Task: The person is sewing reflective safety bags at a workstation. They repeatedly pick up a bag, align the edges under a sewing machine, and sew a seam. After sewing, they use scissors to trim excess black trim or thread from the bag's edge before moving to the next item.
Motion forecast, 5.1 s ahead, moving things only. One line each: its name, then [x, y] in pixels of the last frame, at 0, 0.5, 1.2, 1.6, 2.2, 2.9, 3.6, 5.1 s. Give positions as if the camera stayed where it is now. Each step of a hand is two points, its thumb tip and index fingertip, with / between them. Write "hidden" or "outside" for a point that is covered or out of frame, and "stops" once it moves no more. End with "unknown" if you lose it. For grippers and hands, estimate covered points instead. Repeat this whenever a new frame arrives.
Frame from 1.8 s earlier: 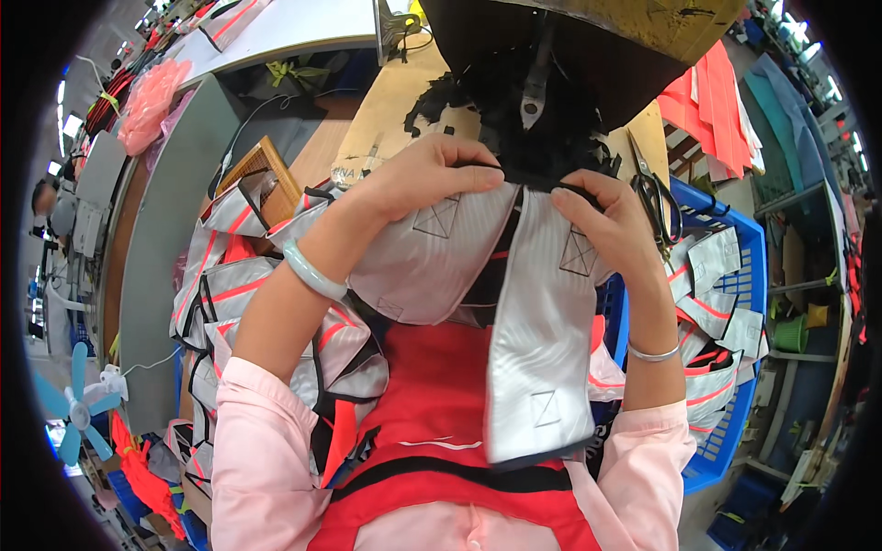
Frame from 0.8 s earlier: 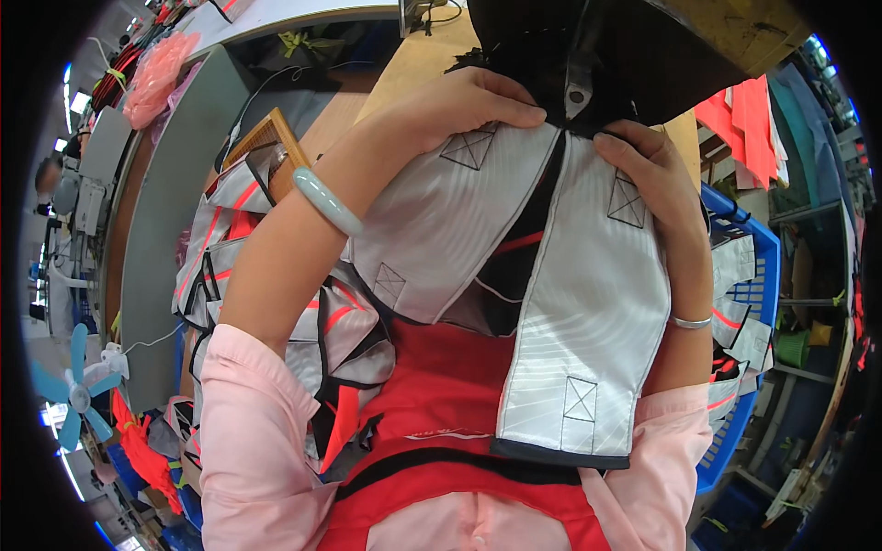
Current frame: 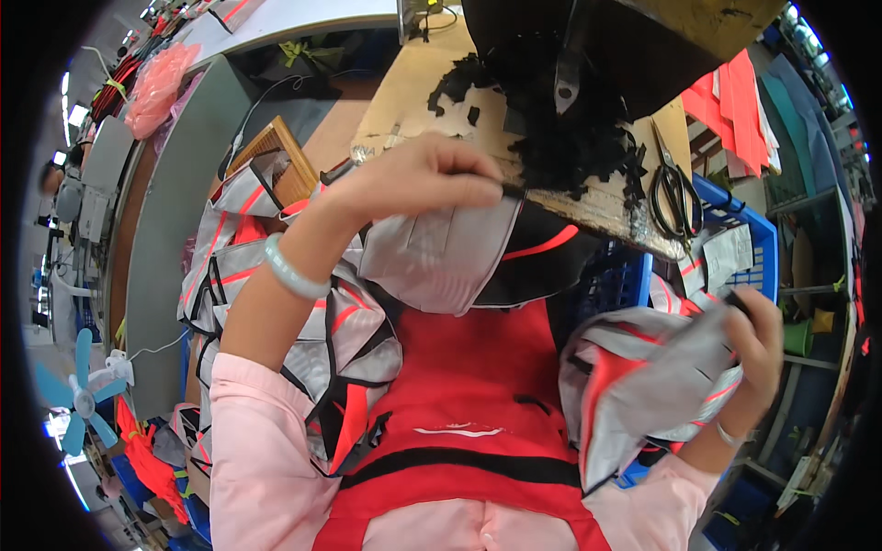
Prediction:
silver and orange reflective bag: [641, 379] [704, 361] [710, 348] stops
silver and orange reflective bag: [448, 255] [469, 327] [467, 352] [510, 295] [485, 265] [496, 225] [496, 225] [476, 347]
left hand: [487, 202]/[489, 197] [532, 419]/[532, 415] [478, 390]/[497, 373] [524, 298]/[539, 273] [512, 203]/[521, 194] [516, 130]/[514, 126] [522, 117]/[520, 112] [521, 276]/[543, 256]
right hand: [737, 318]/[740, 296] [853, 282]/[849, 264] [481, 419]/[492, 413] [565, 306]/[568, 305] [548, 235]/[553, 221] [560, 151]/[562, 155] [566, 139]/[570, 144] [560, 310]/[555, 291]

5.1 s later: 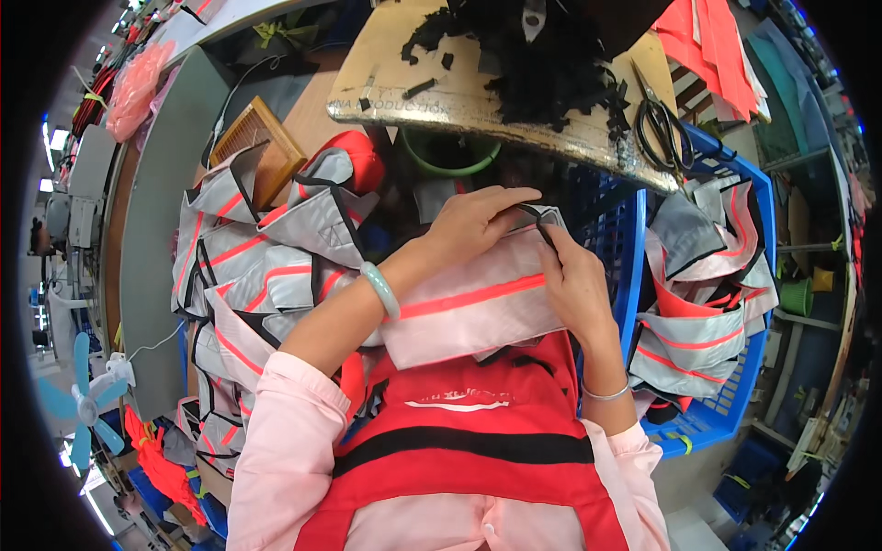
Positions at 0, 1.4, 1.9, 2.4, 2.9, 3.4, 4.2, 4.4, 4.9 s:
black-handled scissors: [657, 127] hidden hidden [652, 122] [629, 243] [534, 297] [652, 126] [654, 111] [646, 104]
silver and orange reflective bag: [469, 296] [501, 181] [500, 170] [473, 268] [479, 296] [471, 309] [459, 200] [461, 177] [471, 168]
left hand: [511, 220]/[533, 198] [487, 54]/[477, 61] [489, 38]/[484, 50] [480, 186]/[485, 171] [489, 210]/[488, 200] [501, 241]/[503, 232] [488, 78]/[483, 74] [499, 55]/[493, 53] [510, 50]/[507, 44]
right hand: [554, 252]/[548, 233] [553, 79]/[560, 75] [563, 72]/[565, 74] [668, 148]/[677, 133] [603, 285]/[608, 248] [507, 359]/[546, 283] [652, 140]/[672, 139] [654, 125]/[673, 125] [653, 109]/[671, 105]

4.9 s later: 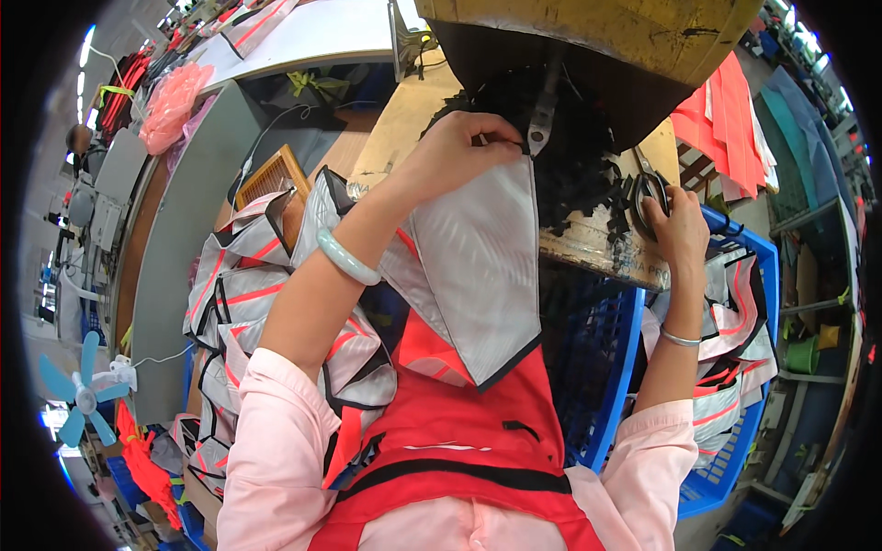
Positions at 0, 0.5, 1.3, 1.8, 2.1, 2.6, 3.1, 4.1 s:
silver and orange reflective bag: [471, 269] [466, 363] [359, 357] [466, 348] [483, 306] [482, 279] [484, 267] [464, 383]
left hand: [515, 155]/[513, 146] [556, 306]/[566, 301] [444, 429]/[431, 398] [500, 293]/[491, 260] [502, 219]/[484, 207] [495, 178]/[484, 174] [494, 162]/[486, 160] [545, 328]/[520, 319]
right hand: [653, 200]/[672, 193] [461, 316]/[463, 300] [495, 385]/[498, 378] [566, 284]/[572, 271] [565, 224]/[567, 217] [552, 180]/[549, 180] [559, 166]/[554, 165] [473, 351]/[471, 316]

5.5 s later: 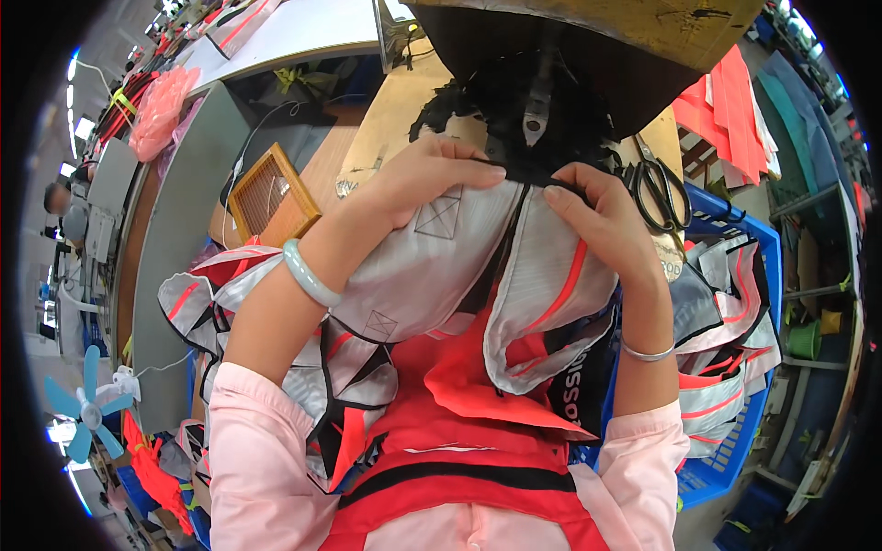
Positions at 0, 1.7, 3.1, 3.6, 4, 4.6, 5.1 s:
silver and orange reflective bag: [544, 303] [677, 383] [696, 382] stops
silver and orange reflective bag: [420, 269] [460, 341] [483, 305] [469, 283] [472, 278] [450, 310] [455, 379]
left hand: [499, 176]/[496, 179] [563, 421]/[559, 415] [504, 205]/[500, 202] [507, 162]/[498, 161] [505, 156]/[499, 154] [490, 212]/[495, 204] [499, 322]/[512, 305]
right hand: [549, 195]/[550, 198] [838, 302]/[829, 288] [556, 212]/[555, 208] [548, 171]/[541, 176] [547, 162]/[541, 167] [611, 260]/[604, 250] [671, 223]/[680, 219]

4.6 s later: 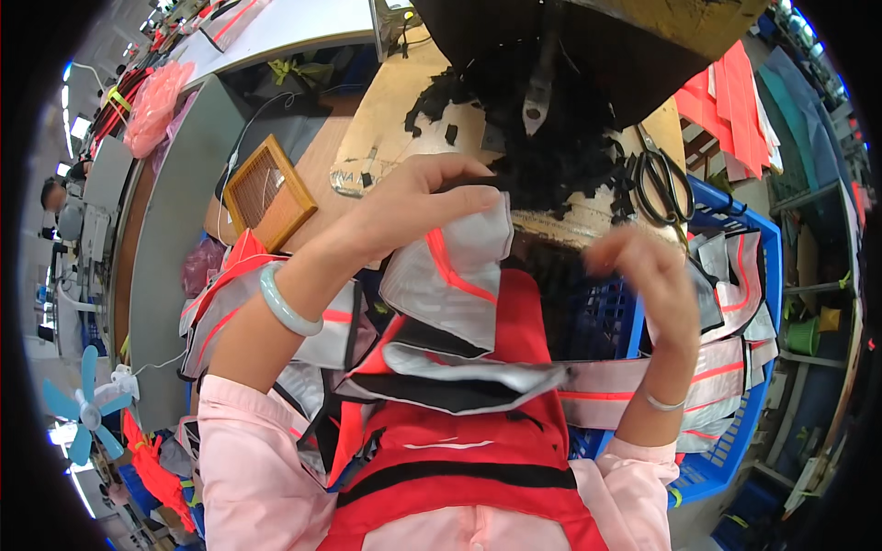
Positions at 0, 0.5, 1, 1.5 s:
black-handled scissors: [657, 176] [665, 186] [535, 380] [544, 355]
silver and orange reflective bag: [448, 303] [451, 385] [445, 404] [454, 381]
left hand: [490, 201]/[495, 193] [500, 317]/[514, 299] [501, 323]/[513, 307] [502, 294]/[511, 283]
right hand: [615, 252]/[608, 242] [674, 215]/[684, 211] [498, 425]/[545, 358] [517, 387]/[553, 362]

